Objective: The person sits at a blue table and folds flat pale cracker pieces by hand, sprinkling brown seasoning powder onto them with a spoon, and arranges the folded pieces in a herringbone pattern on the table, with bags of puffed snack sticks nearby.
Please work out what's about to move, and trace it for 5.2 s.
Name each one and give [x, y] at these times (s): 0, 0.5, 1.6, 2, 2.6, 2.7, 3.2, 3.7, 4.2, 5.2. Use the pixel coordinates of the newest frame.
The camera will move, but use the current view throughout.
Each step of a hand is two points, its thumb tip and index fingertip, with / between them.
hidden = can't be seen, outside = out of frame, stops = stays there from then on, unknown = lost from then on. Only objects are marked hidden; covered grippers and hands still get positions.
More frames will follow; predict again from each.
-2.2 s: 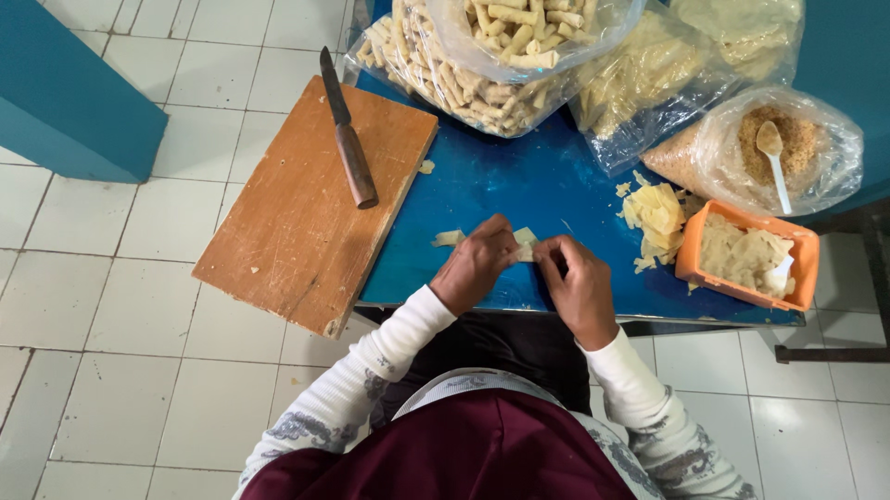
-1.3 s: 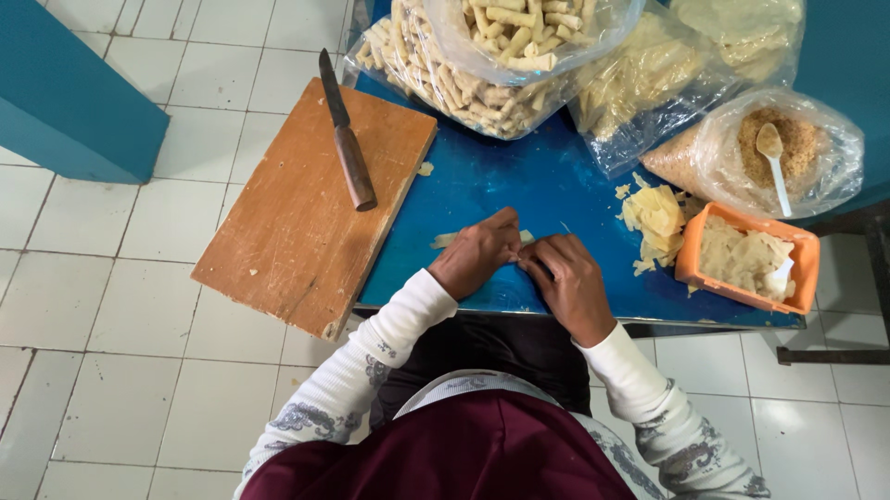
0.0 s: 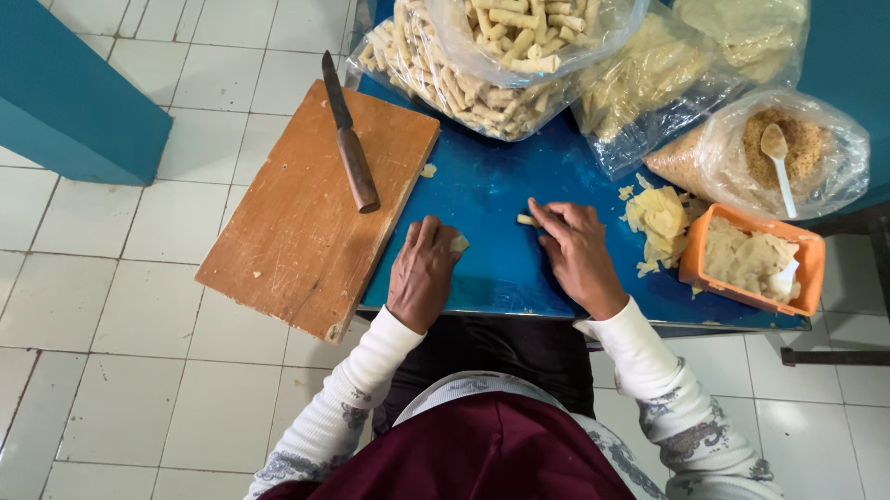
small rolled pastry stick: [528, 221] [531, 214] [517, 266] outside [479, 194] [478, 195] [492, 250] hidden hidden hidden
small pastry scrap: [459, 244] [464, 242] [467, 243] [477, 244] hidden hidden hidden hidden hidden hidden
left hand: [460, 256]/[454, 238] [466, 245]/[455, 241] [526, 271]/[514, 252] [469, 251]/[463, 242] [627, 272]/[652, 239] [615, 276]/[642, 240] [539, 312]/[552, 286] [528, 331]/[558, 289] [528, 303]/[535, 248] [511, 274]/[512, 226]
right hand: [543, 239]/[530, 197] [536, 220]/[537, 189] [532, 267]/[536, 256] outside [493, 214]/[467, 174] [485, 214]/[467, 184] [495, 253]/[479, 223] outside [645, 144]/[656, 110] [643, 57]/outside

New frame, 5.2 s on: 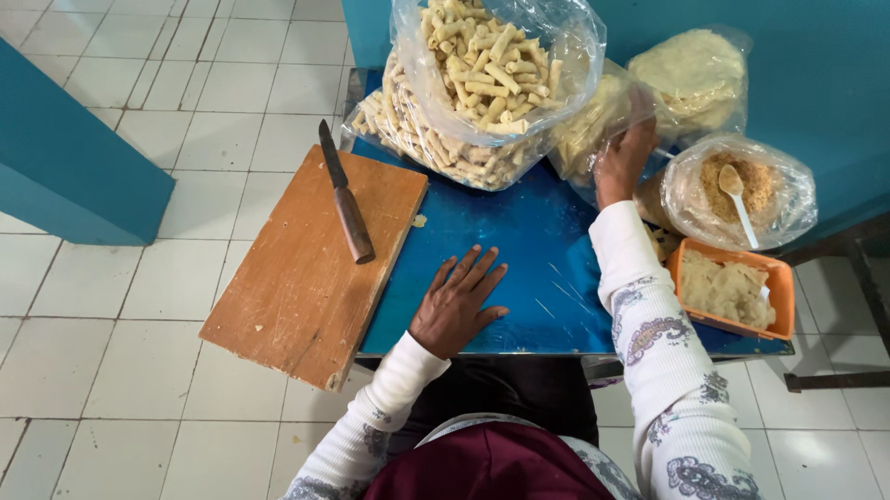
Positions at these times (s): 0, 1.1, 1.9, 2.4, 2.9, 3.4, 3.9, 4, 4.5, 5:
stack of pale yellow pastry wrappers: hidden hidden hidden [610, 234] [504, 253] [496, 257] [495, 266] [495, 266] [494, 266] [462, 269]
thin triangular pastry wrapper: hidden hidden hidden hidden hidden hidden [497, 266] [497, 267] [493, 276] [560, 237]
left hand: [506, 314]/[503, 267] [506, 314]/[503, 269] [594, 192]/[601, 122] [549, 222]/[562, 212] [465, 253]/[508, 234] [471, 269]/[489, 236] [497, 275]/[491, 243] [496, 272]/[496, 245] [500, 280]/[490, 243] [446, 271]/[452, 246]
right hand: [610, 109]/[639, 51] [599, 122]/[616, 110] [615, 106]/[637, 100] [638, 233]/[631, 218] [533, 260]/[532, 246] [505, 276]/[514, 260] [510, 271]/[510, 270] [513, 270]/[509, 270] [507, 280]/[507, 280] [584, 229]/[580, 225]

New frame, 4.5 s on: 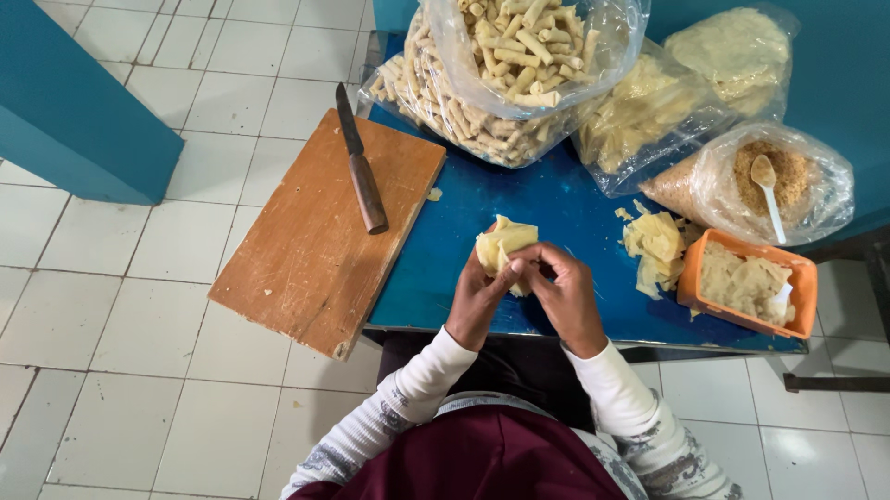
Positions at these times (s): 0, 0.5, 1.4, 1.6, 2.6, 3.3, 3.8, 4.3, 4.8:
stack of pale yellow pastry wrappers: [505, 246] [472, 248] [475, 251] [480, 250] [491, 237] [499, 245] [479, 254] [475, 262] [490, 264]
thin triangular pastry wrapper: [506, 256] [577, 220] [538, 219] stops
thin triangular pastry wrapper: hidden hidden hidden hidden hidden [508, 252] [578, 209] [537, 229] [540, 228]
left hand: [510, 261]/[502, 223] [456, 249]/[462, 223] [448, 248]/[464, 227] [449, 243]/[473, 223] [457, 237]/[495, 223] [477, 248]/[502, 229] [467, 253]/[474, 237] stops
right hand: [517, 261]/[516, 262] [600, 214]/[596, 210] [586, 154]/[633, 120] [591, 156]/[617, 163] [504, 261]/[510, 235] [515, 252]/[514, 247] [586, 206]/[581, 203] [544, 250]/[534, 239] [506, 265]/[518, 231]

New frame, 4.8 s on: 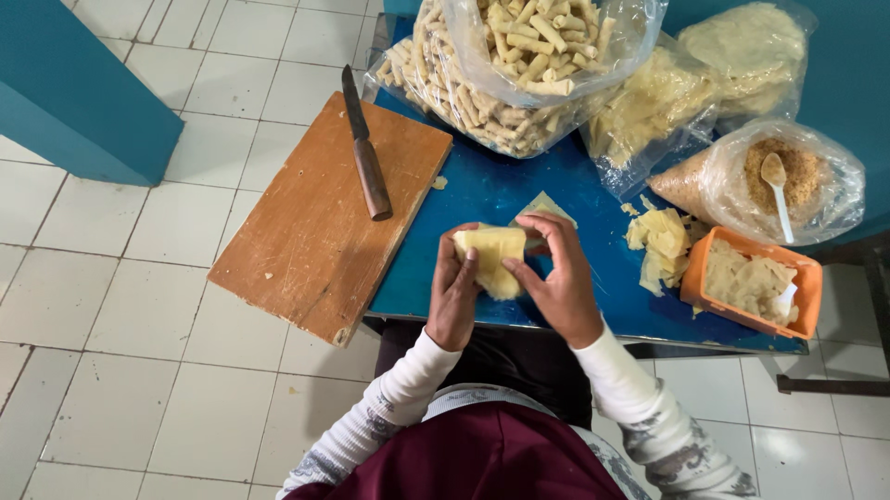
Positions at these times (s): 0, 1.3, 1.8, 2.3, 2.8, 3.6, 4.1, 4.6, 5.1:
stack of pale yellow pastry wrappers: [492, 256] [487, 245] [492, 249] [494, 251] [495, 256] [471, 253] [483, 252] [488, 239] [469, 262]
thin triangular pastry wrapper: hidden [498, 248] [497, 248] [500, 243] [502, 253] [539, 233] stops
left hand: [470, 248]/[475, 227] [498, 252]/[467, 207] [502, 256]/[468, 209] [496, 258]/[464, 210] [491, 257]/[468, 214] [441, 247]/[451, 219] [458, 250]/[462, 219] [478, 254]/[468, 216] [446, 257]/[439, 221]
right hand: [509, 257]/[522, 224] [511, 250]/[506, 248] [510, 255]/[507, 257] [516, 254]/[510, 258] [522, 256]/[516, 262] [545, 247]/[545, 240] [524, 258]/[527, 241] [494, 261]/[503, 250] [549, 237]/[533, 231]

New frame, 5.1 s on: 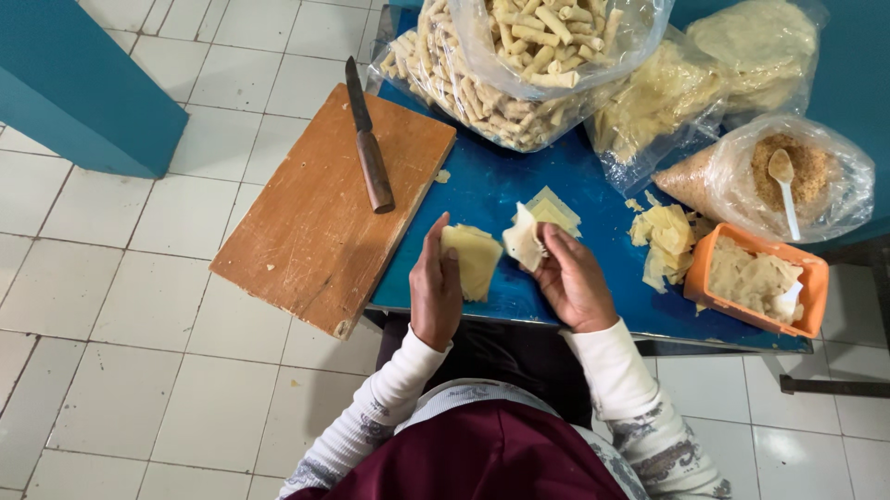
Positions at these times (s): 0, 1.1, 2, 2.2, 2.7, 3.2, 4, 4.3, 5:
stack of pale yellow pastry wrappers: [471, 257] [460, 259] [455, 249] [480, 231] [493, 233] [502, 241] [476, 252] [472, 251] [504, 240]
thin triangular pastry wrapper: [524, 239] [538, 240] stops
thin triangular pastry wrapper: hidden hidden hidden hidden hidden [511, 242] [580, 232] [541, 249] hidden
right hand: [552, 233]/[536, 227] [543, 255]/[545, 249] [461, 275]/[461, 236] [486, 244]/[486, 223] [495, 253]/[505, 236] [522, 241]/[519, 245] [588, 231]/[585, 224] [551, 263]/[548, 253] [505, 267]/[511, 251]

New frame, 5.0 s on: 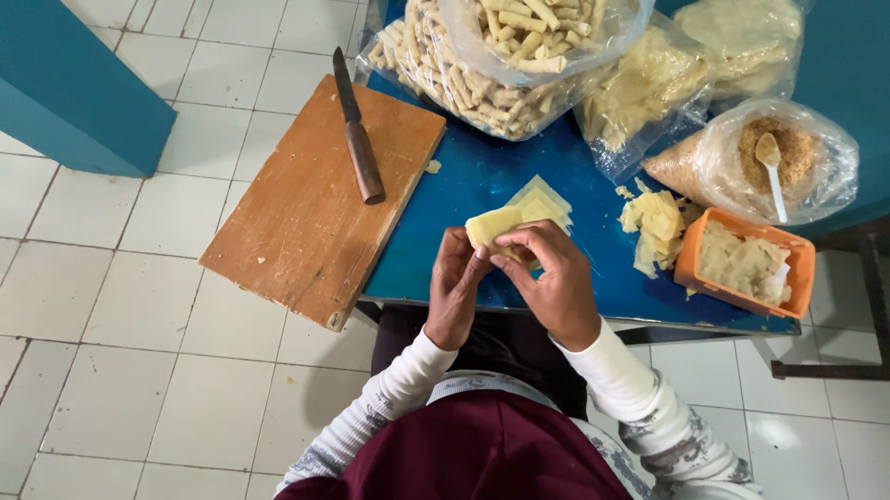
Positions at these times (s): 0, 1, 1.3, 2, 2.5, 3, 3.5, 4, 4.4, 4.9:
stack of pale yellow pastry wrappers: [496, 231] [485, 253] [464, 253] [478, 241] [496, 227] [494, 237] [489, 233] [459, 243] [459, 242] [486, 237]
thin triangular pastry wrapper: hidden [512, 241] [565, 223] [527, 256] [525, 260] [523, 266] [523, 266] [523, 266] [523, 266] hidden
thin triangular pastry wrapper: hidden hidden hidden hidden hidden [509, 232] [503, 232] [582, 228] [534, 261] [524, 278]
left hand: [482, 245]/[480, 237] [480, 243]/[477, 244] [448, 246]/[450, 240] [445, 242]/[455, 240] [480, 238]/[479, 240] [485, 241]/[483, 239] [502, 245]/[479, 237] [445, 242]/[439, 240] [435, 245]/[436, 245] [457, 243]/[465, 242]
right hand: [498, 257]/[504, 241] [529, 236]/[523, 239] [573, 223]/[575, 220] [533, 266]/[532, 255] [502, 242]/[509, 233] [520, 236]/[517, 241] [515, 242]/[511, 242] [586, 230]/[586, 225] [541, 280]/[536, 272] [522, 265]/[527, 250]

